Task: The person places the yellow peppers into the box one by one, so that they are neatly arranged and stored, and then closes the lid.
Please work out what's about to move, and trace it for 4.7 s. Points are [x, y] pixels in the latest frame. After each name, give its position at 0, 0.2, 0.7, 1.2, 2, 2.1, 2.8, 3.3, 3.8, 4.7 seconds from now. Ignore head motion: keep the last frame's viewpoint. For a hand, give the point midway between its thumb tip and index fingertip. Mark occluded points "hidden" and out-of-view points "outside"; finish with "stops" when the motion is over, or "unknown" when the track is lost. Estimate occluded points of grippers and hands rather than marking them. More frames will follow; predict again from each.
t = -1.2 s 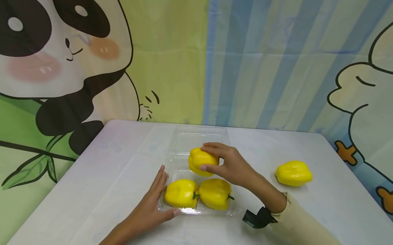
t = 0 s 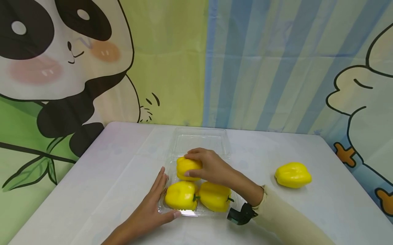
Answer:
right hand: [183, 166] [181, 167] [183, 169] [185, 172] [188, 172] [188, 172] [188, 171] [188, 171] [192, 168] [216, 163]

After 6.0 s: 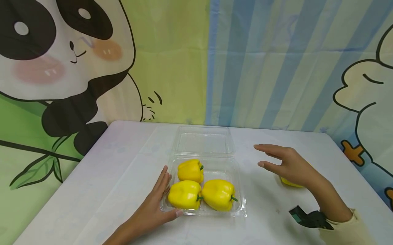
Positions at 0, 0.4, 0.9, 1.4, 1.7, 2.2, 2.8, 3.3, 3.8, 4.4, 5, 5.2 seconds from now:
yellow bell pepper: [295, 177] [295, 177] [295, 177] [295, 177] [295, 177] [297, 175] [293, 171] [289, 165] [279, 162] [266, 162] [256, 163] [252, 161]
right hand: [256, 157] [266, 159] [286, 157] [296, 160] [295, 165] [294, 168] [293, 164] [291, 159] [282, 156] [268, 157] [258, 156] [255, 155]

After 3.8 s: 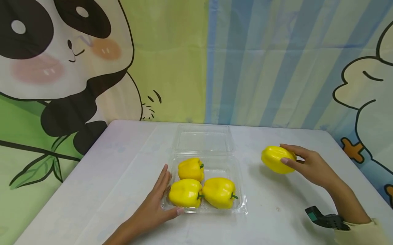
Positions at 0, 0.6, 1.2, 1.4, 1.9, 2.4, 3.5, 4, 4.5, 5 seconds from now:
yellow bell pepper: [279, 160] [266, 161] [256, 161] [252, 160] [245, 156] [233, 157] [218, 164] [219, 165] [218, 168] [217, 169]
right hand: [282, 154] [268, 155] [258, 155] [255, 154] [248, 150] [234, 151] [217, 158] [218, 161] [215, 164] [214, 166]

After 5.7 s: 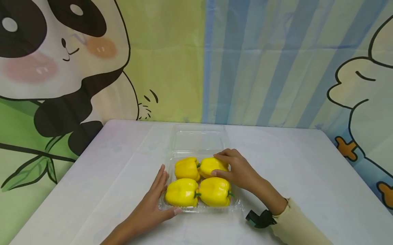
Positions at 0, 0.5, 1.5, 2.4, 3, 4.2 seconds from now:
clear plastic box with hinged lid: [199, 139] [199, 139] [199, 139] [199, 139] [200, 137] [200, 126]
right hand: [212, 166] [212, 165] [232, 141] [228, 137] [227, 137] [233, 127]

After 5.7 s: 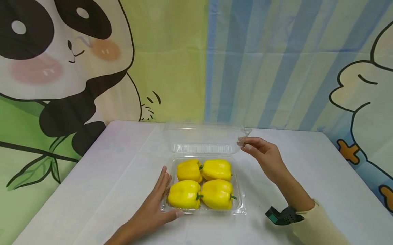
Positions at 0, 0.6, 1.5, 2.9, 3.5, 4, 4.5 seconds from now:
clear plastic box with hinged lid: [205, 138] [205, 157] [203, 181] stops
left hand: [173, 189] [165, 180] [159, 176] [165, 208] stops
right hand: [242, 144] [246, 155] [244, 171] [238, 191] stops

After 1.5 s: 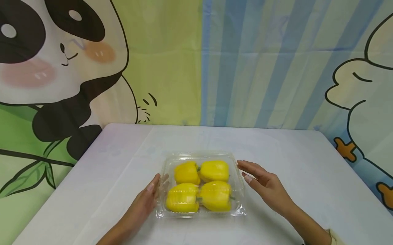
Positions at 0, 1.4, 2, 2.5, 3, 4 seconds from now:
left hand: [155, 179] [162, 211] [161, 211] [161, 211] [162, 212] [164, 213]
right hand: [240, 172] [236, 192] [236, 193] stops

